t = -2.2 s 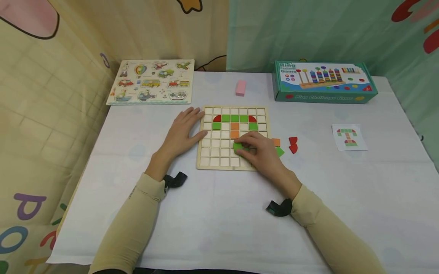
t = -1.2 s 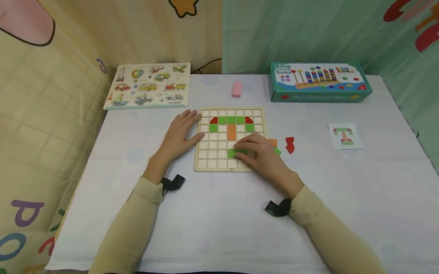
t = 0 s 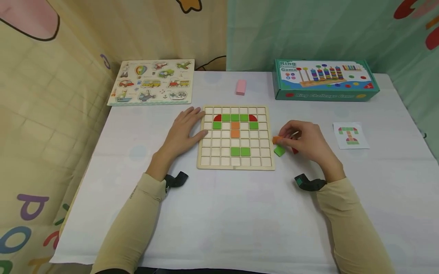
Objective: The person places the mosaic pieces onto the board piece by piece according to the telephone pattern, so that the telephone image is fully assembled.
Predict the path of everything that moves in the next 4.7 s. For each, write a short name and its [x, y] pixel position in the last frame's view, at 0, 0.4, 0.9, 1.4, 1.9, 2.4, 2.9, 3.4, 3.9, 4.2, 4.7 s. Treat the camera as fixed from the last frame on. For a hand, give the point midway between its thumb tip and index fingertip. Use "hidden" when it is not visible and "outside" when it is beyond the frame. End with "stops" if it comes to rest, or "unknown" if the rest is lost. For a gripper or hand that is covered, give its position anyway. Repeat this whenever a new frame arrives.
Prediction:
orange square tile: [276, 140] [252, 137] [235, 142] stops
green square tile: [279, 151] [279, 151] [279, 151] [279, 151] [279, 151] [278, 152] [280, 151] [235, 140] [226, 149] stops
right hand: [278, 138] [254, 135] [235, 140] [234, 144] [237, 144] [276, 145] [280, 152] [236, 140] [223, 150] [222, 152] [221, 153]

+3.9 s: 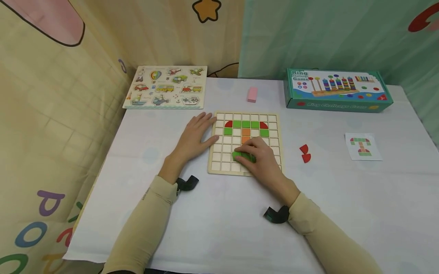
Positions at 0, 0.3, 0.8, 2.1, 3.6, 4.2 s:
red quarter-circle tile: [304, 148] [304, 148] [304, 148] hidden [275, 143] [256, 149]
right hand: [234, 155] [233, 158] [232, 159] [289, 135] [273, 141] [253, 148]

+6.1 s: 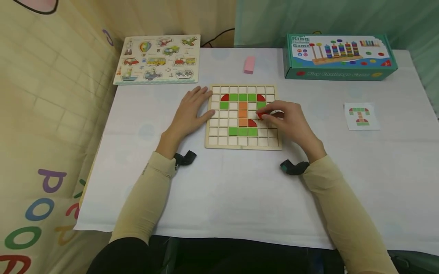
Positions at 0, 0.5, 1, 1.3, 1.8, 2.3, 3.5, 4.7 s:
red quarter-circle tile: [261, 116] [232, 123] stops
right hand: [260, 113] [229, 122] [229, 123] [239, 114] [244, 111] [253, 100] [237, 106] [262, 97]

